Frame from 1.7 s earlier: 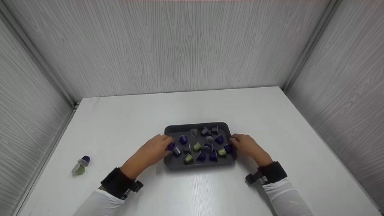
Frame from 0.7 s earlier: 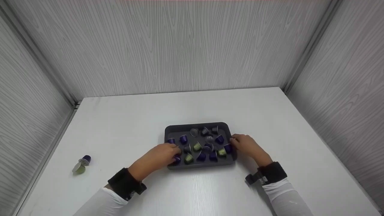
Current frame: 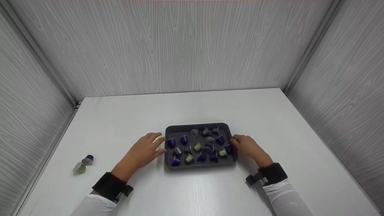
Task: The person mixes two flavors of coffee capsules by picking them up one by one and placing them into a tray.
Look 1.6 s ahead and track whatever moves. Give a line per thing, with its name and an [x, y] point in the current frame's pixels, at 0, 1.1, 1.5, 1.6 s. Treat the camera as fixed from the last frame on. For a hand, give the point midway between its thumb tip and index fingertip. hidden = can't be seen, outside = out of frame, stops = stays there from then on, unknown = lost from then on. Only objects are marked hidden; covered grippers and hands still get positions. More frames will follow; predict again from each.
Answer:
left hand: [163, 141] [113, 139] [100, 144] [98, 145]

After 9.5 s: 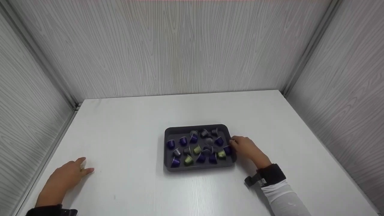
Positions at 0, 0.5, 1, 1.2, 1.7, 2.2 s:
green coffee capsule: [82, 168] [84, 166] [89, 158] [94, 151] [113, 141] [136, 131]
left hand: [87, 161] [85, 165] [89, 156] [94, 150] [113, 139] [136, 128]

